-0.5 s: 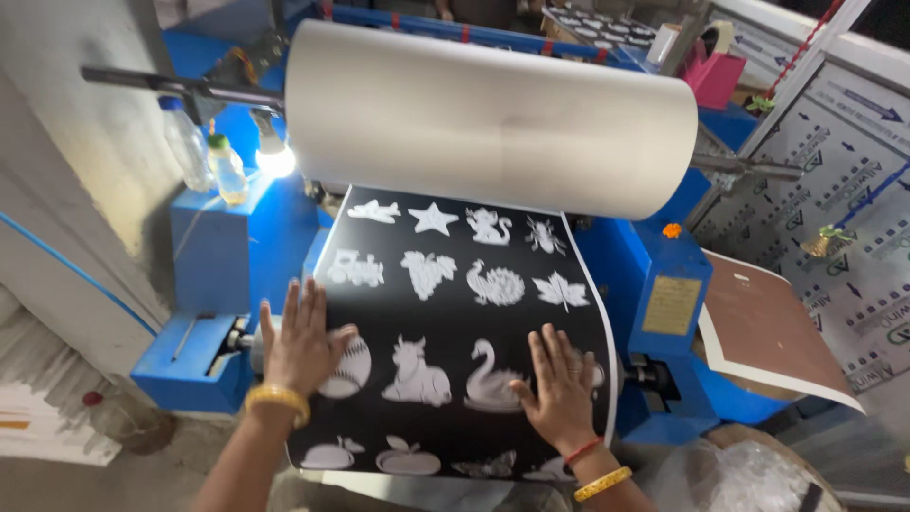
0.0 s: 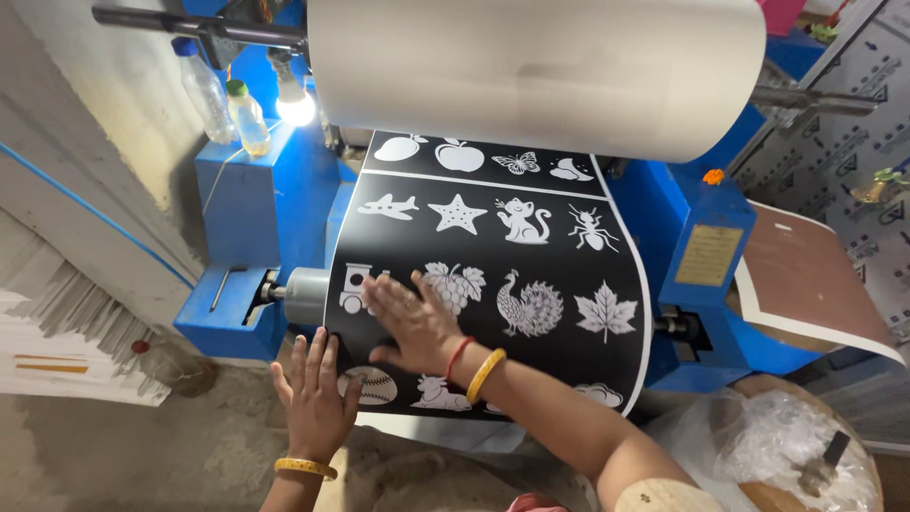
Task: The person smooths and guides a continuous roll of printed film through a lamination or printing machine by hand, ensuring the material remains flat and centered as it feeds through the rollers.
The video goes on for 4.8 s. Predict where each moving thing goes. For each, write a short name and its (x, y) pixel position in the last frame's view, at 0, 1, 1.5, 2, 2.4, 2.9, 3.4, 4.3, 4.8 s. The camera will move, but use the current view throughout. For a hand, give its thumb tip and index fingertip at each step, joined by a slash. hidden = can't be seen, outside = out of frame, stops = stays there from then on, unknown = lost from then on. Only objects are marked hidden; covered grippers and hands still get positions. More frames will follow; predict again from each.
black film with white printed pictures: (483, 270) (479, 273) (468, 287) (476, 282) (476, 282) (481, 288) (464, 295) (468, 286) (471, 277)
left hand: (363, 375)/(333, 336) (558, 351)/(548, 291) (590, 296)/(576, 248) (391, 254)/(361, 217) (359, 358)/(332, 317) (344, 391)/(328, 359) (452, 367)/(449, 326) (392, 272)/(366, 235) (347, 375)/(318, 344)
right hand: (375, 354)/(374, 287) (625, 398)/(670, 366) (606, 422)/(665, 389) (614, 386)/(660, 349) (445, 353)/(458, 292) (415, 312)/(430, 253) (610, 342)/(654, 310) (596, 348)/(633, 314) (375, 341)/(374, 278)

